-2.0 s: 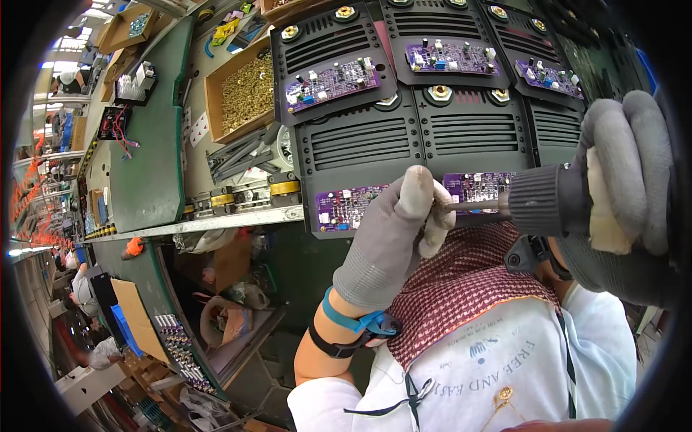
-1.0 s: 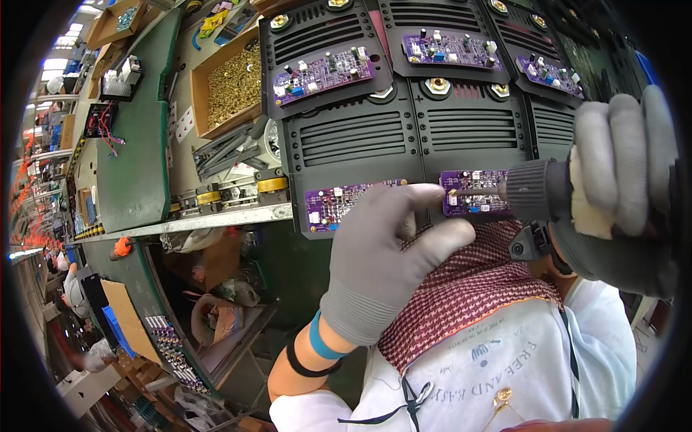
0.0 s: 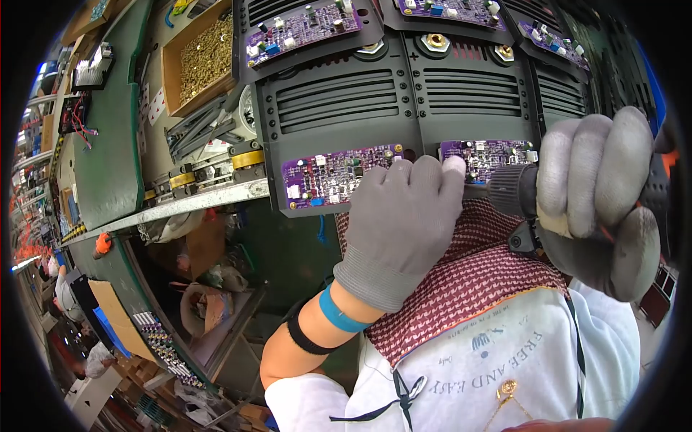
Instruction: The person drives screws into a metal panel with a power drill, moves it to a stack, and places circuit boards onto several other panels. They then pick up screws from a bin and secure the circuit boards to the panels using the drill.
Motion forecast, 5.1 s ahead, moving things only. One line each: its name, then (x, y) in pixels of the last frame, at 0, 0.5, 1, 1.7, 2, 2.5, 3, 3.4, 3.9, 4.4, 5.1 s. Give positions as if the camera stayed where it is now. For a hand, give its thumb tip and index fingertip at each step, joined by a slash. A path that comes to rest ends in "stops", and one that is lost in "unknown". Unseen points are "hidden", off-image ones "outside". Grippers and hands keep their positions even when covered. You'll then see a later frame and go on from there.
black power drill with taped grip: (557, 194) (531, 206) (661, 186) hidden hidden hidden (661, 158) (658, 152) (661, 160) hidden hidden
left hand: (444, 195)/(450, 167) (431, 175)/(441, 150) (537, 113)/(538, 100) (622, 109)/(605, 142) (622, 108)/(608, 147) (628, 114)/(597, 140) (578, 182)/(578, 134) (575, 182)/(573, 136) (577, 179)/(576, 130) (593, 118)/(567, 125) (606, 94)/(591, 132)

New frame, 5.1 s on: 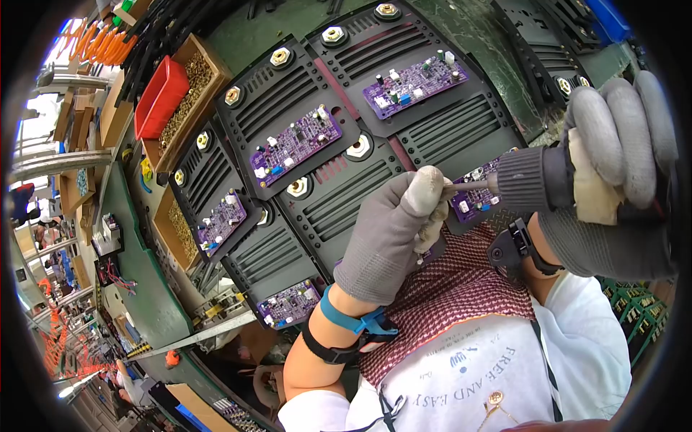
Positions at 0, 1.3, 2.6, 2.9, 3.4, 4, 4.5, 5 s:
black power drill with taped grip: (569, 177) (549, 222) (534, 234) (617, 131) (586, 51) (561, 35) outside outside
left hand: (428, 166)/(453, 192) (466, 231)/(443, 180) (446, 213)/(435, 185) (431, 147)/(438, 132) (429, 39)/(459, 111) (423, 27)/(468, 94) (443, 106)/(401, 71) (441, 104)/(397, 76)
right hand: (646, 193)/(655, 193) (618, 238)/(631, 229) (567, 274)/(588, 258) (654, 123)/(655, 116) unknown

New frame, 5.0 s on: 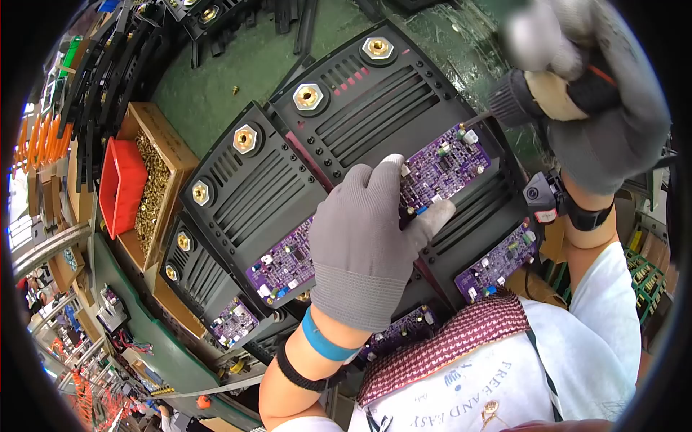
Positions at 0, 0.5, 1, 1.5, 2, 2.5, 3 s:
black power drill with taped grip: (557, 93) (579, 90) (584, 348) (520, 405) (548, 389) (536, 378) (469, 326)
left hand: (444, 210)/(391, 169) (437, 208)/(387, 166) (375, 286)/(401, 264) (334, 312)/(402, 302) (354, 307)/(407, 298) (356, 300)/(416, 288) (385, 242)/(366, 215)

